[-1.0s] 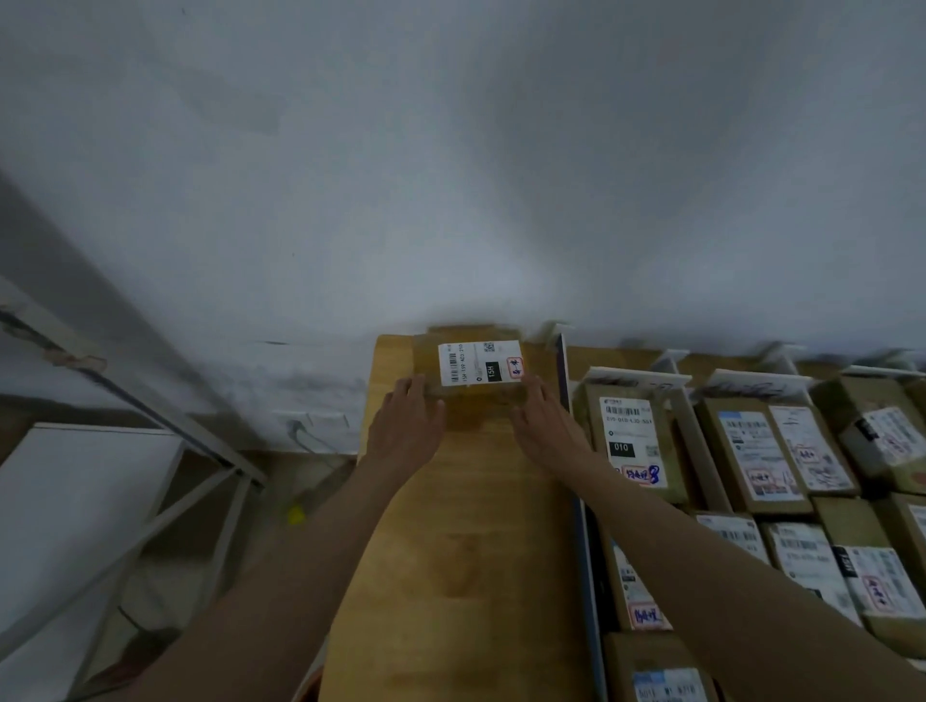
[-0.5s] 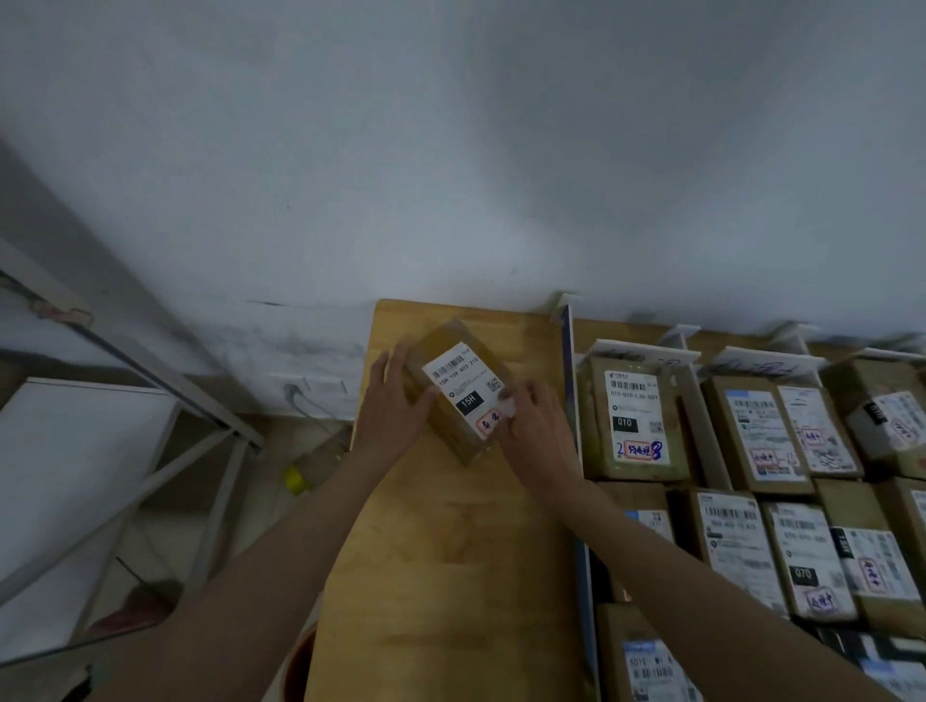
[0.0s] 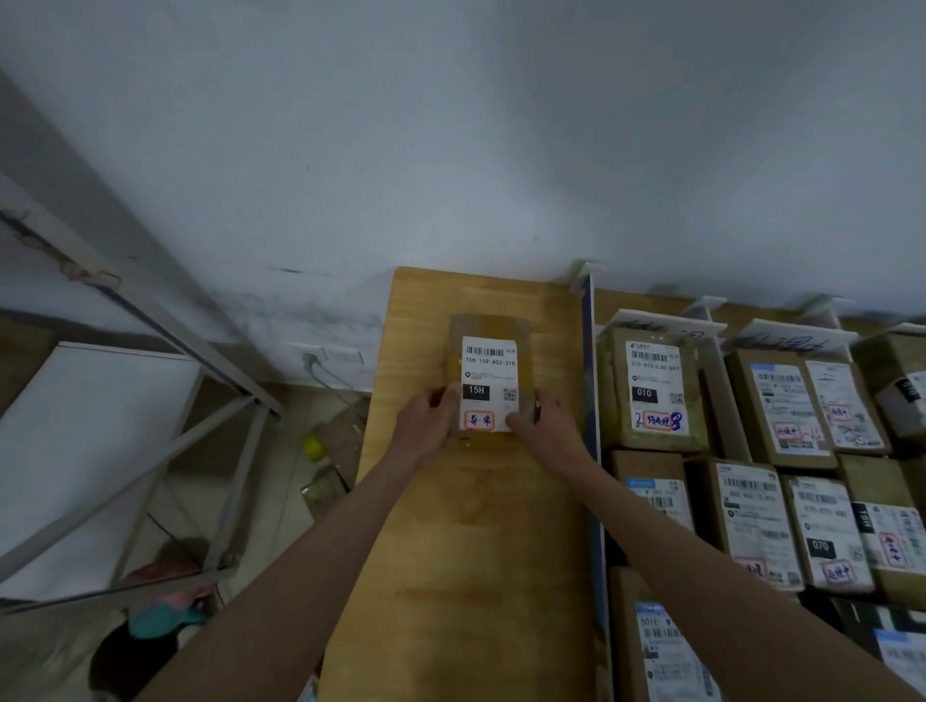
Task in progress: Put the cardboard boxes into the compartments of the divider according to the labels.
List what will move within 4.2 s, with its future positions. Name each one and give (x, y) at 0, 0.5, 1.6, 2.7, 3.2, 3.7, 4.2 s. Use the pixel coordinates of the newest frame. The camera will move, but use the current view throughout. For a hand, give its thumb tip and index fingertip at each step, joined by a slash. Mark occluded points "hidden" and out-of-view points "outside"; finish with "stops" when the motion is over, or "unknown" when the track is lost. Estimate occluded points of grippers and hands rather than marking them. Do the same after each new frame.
yellow-taped cardboard box labeled 15H: (489, 378) (497, 399) outside outside outside outside outside
left hand: (459, 381)/(456, 389) (465, 406)/(466, 410) outside outside outside outside outside
right hand: (509, 414)/(527, 391) (521, 421)/(541, 408) outside outside outside outside outside

